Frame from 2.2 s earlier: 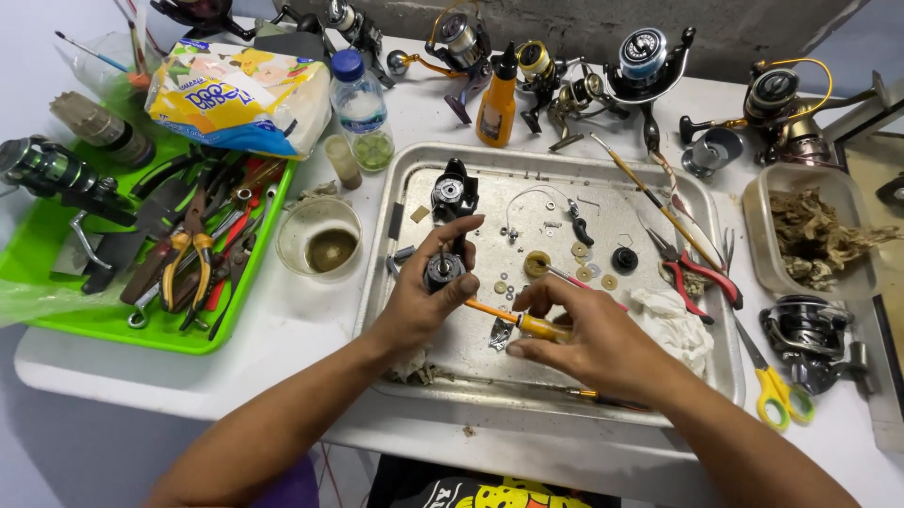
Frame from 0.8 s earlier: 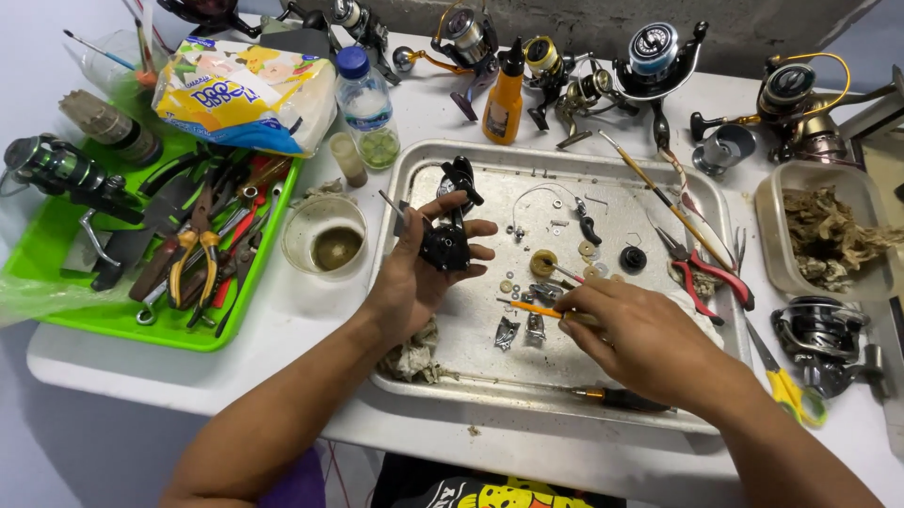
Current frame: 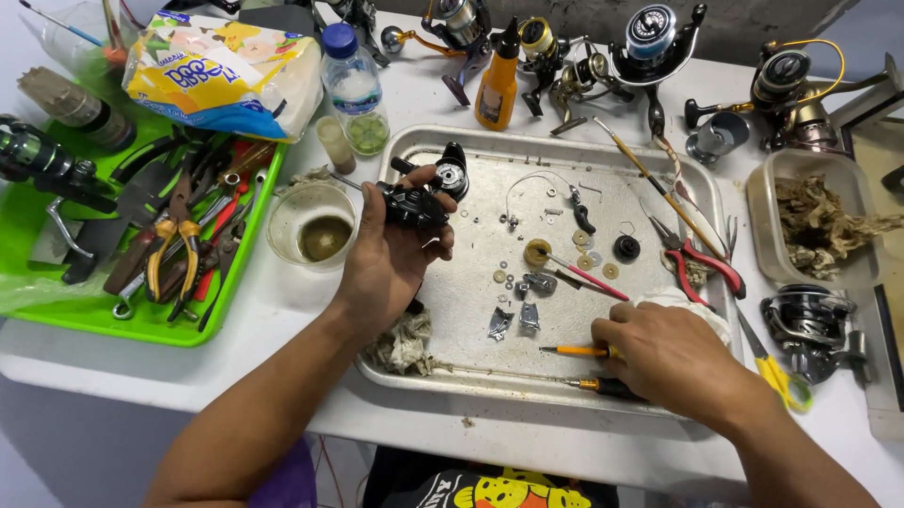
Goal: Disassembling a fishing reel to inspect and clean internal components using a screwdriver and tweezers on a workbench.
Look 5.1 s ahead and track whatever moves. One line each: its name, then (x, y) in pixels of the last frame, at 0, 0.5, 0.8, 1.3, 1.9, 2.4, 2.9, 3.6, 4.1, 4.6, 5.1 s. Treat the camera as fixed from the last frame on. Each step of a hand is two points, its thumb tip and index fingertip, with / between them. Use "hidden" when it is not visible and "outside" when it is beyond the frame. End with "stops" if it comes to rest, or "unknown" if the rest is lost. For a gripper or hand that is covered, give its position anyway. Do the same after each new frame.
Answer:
black fishing reel body: (414, 207) (433, 224) (453, 242) (471, 272) (466, 282) (456, 289) (463, 266) (437, 222) (446, 233) (457, 247) (461, 255)
yellow screwdriver: (600, 351) (577, 352) stops
small chrome reel cover: (541, 282) (536, 287) (555, 285) (510, 278) (502, 302) (486, 316) (494, 290) (467, 243) (475, 255) (486, 268) (491, 276)
left hand: (365, 188)/(431, 175) (400, 210)/(455, 186) (425, 252)/(464, 191) (465, 311)/(492, 217) (433, 312)/(490, 226) (421, 306)/(488, 249) (453, 283)/(497, 235) (462, 236)/(477, 228) (475, 252)/(489, 247) (489, 278)/(497, 260) (496, 290)/(501, 265)
right hand: (603, 364)/(606, 349) (547, 296)/(546, 283) (561, 287)/(551, 274) (510, 287)/(493, 269) (506, 299)/(475, 280) (488, 314)/(466, 289) (496, 308)/(483, 298) (525, 305)/(519, 294) (518, 302)/(515, 297) (521, 282)/(522, 279) (516, 280)/(512, 284)

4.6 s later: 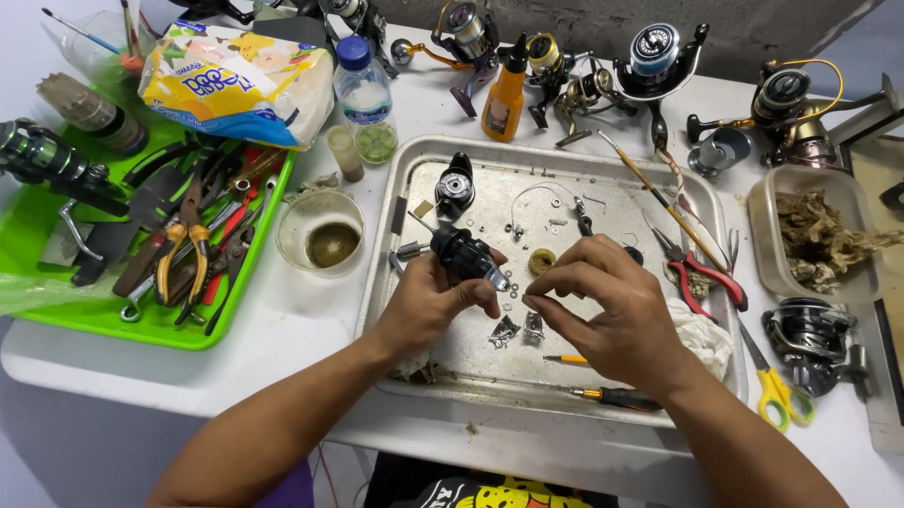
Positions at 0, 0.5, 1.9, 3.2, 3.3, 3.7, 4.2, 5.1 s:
black fishing reel body: (466, 257) (470, 265) (486, 288) (473, 273) (456, 256) (426, 233) (430, 243) (433, 250)
yellow screwdriver: (573, 358) (573, 358) (573, 358) (573, 358) (573, 358) (607, 365) (581, 321) (601, 306)
small chrome reel cover: (496, 278) (501, 287) (509, 320) (494, 299) (484, 277) (455, 252) (466, 265) (467, 272)
left hand: (498, 289)/(505, 270) (505, 301)/(509, 276) (517, 334)/(522, 312) (506, 324)/(518, 288) (491, 300)/(505, 262) (470, 272)/(468, 238) (481, 285)/(472, 240) (483, 286)/(469, 244)
right hand: (530, 293)/(530, 290) (525, 291)/(522, 295) (518, 335)/(526, 311) (523, 325)/(551, 318) (556, 301)/(573, 306) (622, 378)/(619, 357) (592, 333)/(588, 302) (605, 325)/(605, 297)

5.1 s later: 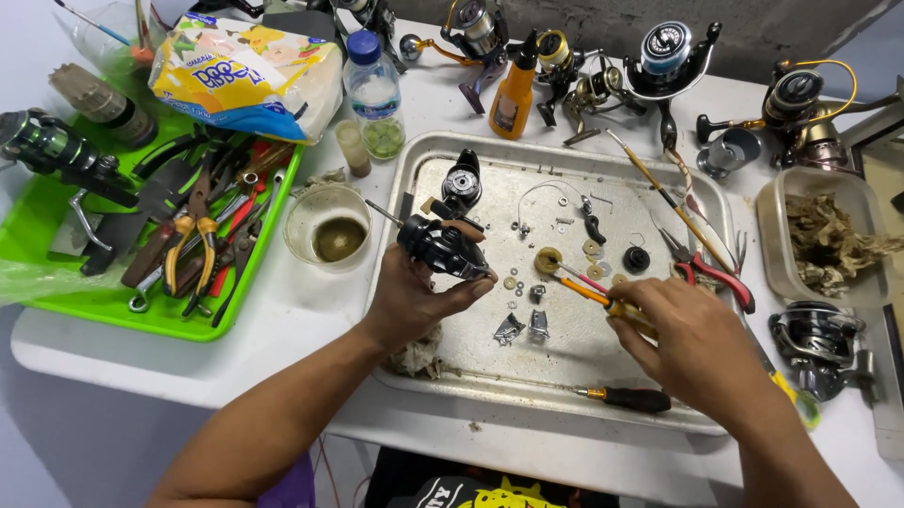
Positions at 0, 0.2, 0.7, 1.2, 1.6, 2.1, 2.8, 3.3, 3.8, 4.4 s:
black fishing reel body: (441, 247) (442, 248) (442, 245) (446, 253) (453, 260) stops
yellow screwdriver: (613, 305) (615, 334) (633, 352) stops
black and orange screwdriver: (626, 397) (626, 397) (620, 399) (608, 332) (583, 317) (575, 320) (574, 317) (574, 311) (575, 297) (566, 293)
small chrome reel cover: (475, 270) (476, 270) (473, 268) (480, 275) (486, 284) (485, 285) (485, 284) (487, 280) stops
right hand: (612, 325)/(612, 297) (619, 352)/(623, 327) (621, 406)/(628, 397) (599, 340)/(606, 316) (575, 324)/(578, 299) (568, 319)/(571, 309) (567, 319)/(568, 307) (565, 334)/(592, 296) (574, 323)/(590, 288) (597, 290)/(588, 314)

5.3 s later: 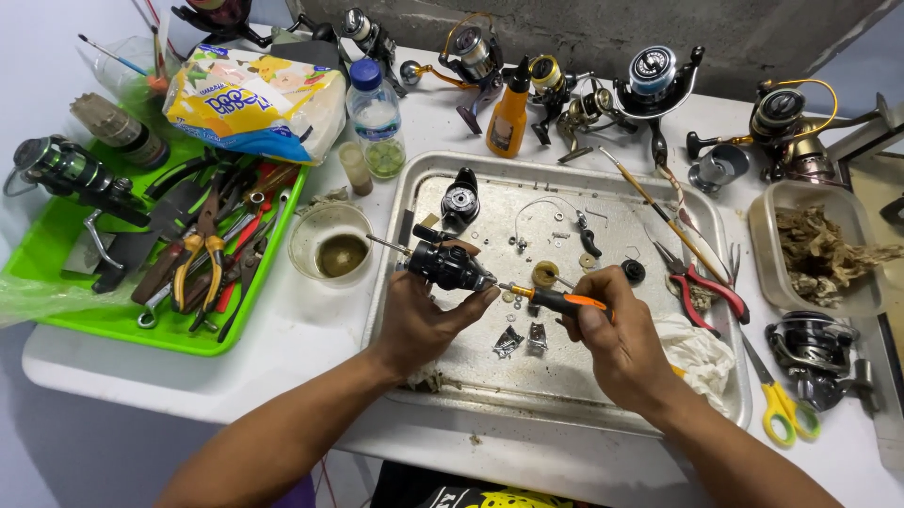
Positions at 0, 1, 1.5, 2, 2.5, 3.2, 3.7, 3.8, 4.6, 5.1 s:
black fishing reel body: (448, 265) (460, 281) (459, 284) (450, 259) (477, 295) (484, 295) (480, 292) (476, 288) stops
black and orange screwdriver: (555, 299) (549, 330) (547, 337) (579, 353) (578, 380) stops
pink grease brush: (565, 285) (565, 285) (565, 285) (565, 285) (565, 285) (565, 285) (593, 291) (590, 287) (600, 266) (595, 243)
left hand: (496, 291)/(476, 254) (499, 312)/(490, 263) (503, 318)/(490, 266) (477, 286)/(475, 235) (481, 328)/(495, 274) (509, 320)/(508, 284) (508, 322)/(499, 285) (504, 314)/(494, 280) (504, 304)/(491, 272) (506, 306)/(492, 273)
right hand: (584, 304)/(575, 306) (536, 341)/(543, 315) (534, 346)/(533, 328) (566, 363)/(571, 348) (567, 379)/(580, 358) (603, 304)/(610, 300) (604, 294)/(606, 283) (599, 300)/(602, 284) (619, 286)/(598, 287) (585, 257)/(573, 248)

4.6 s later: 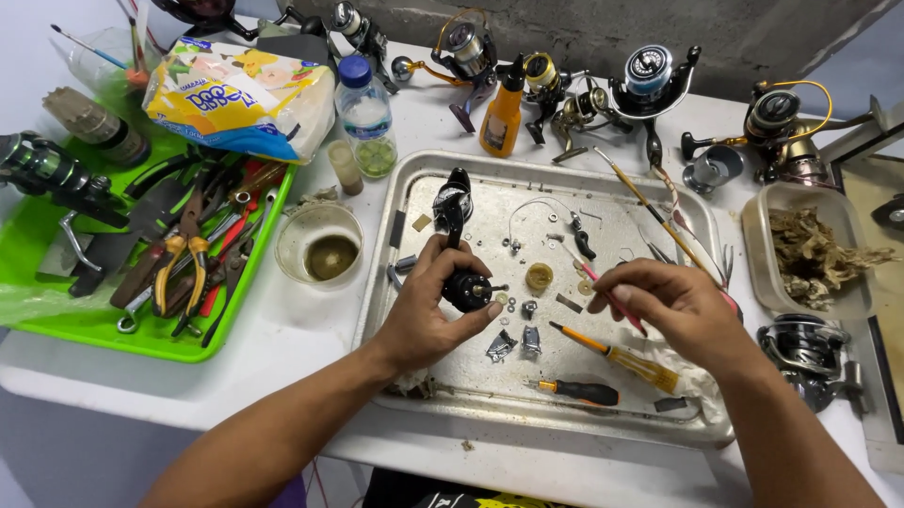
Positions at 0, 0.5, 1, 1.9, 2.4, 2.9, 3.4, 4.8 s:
black fishing reel body: (465, 286) (466, 289) (467, 290) (484, 317) (484, 317) (476, 305) (479, 306) (481, 311)
pink grease brush: (600, 282) (590, 255) (582, 258) (595, 308) (587, 306) (586, 326) (576, 340) (573, 351)
left hand: (497, 311)/(484, 278) (499, 313)/(485, 279) (500, 314)/(486, 280) (505, 340)/(507, 307) (506, 340)/(508, 306) (512, 342)/(496, 286) (515, 334)/(495, 287) (517, 344)/(502, 292)
right hand: (614, 293)/(592, 293) (579, 262)/(567, 253) (571, 264)/(557, 258) (607, 309)/(587, 301) (599, 308)/(578, 302) (589, 331)/(578, 317) (575, 344)/(567, 329) (577, 355)/(568, 346)

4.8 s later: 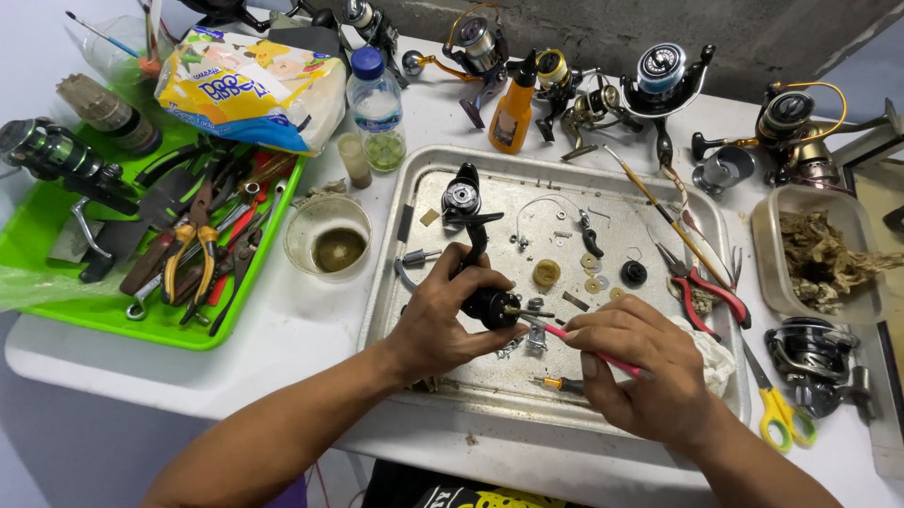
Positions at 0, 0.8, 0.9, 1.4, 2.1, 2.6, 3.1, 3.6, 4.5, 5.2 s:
black fishing reel body: (489, 303) (473, 266) (467, 265) (430, 251) (405, 239) (378, 220) (382, 220) (481, 265) (510, 285) (502, 292)
pink grease brush: (582, 343) (622, 267) (605, 288) (615, 309) (579, 309) (584, 311) (593, 314) stops
reel crank handle: (404, 272) (404, 272) (404, 272) (404, 272) (404, 272) (404, 272) (425, 286) (592, 354) (578, 313) (557, 312)
left hand: (523, 337)/(509, 285) (480, 287)/(481, 259) (463, 267)/(475, 253) (428, 235)/(449, 225) (376, 200)/(419, 196) (341, 185)/(384, 185) (334, 188)/(392, 187) (472, 254)/(505, 243) (519, 319)/(534, 276) (541, 317)/(533, 286)
right hand: (584, 348)/(575, 339) (648, 305)/(614, 286) (631, 330)/(603, 302) (612, 320)/(617, 307) (594, 306)/(603, 292) (472, 284)/(479, 274) (425, 298)/(447, 293) (590, 348)/(542, 299) (577, 317)/(553, 301) (564, 330)/(548, 305)

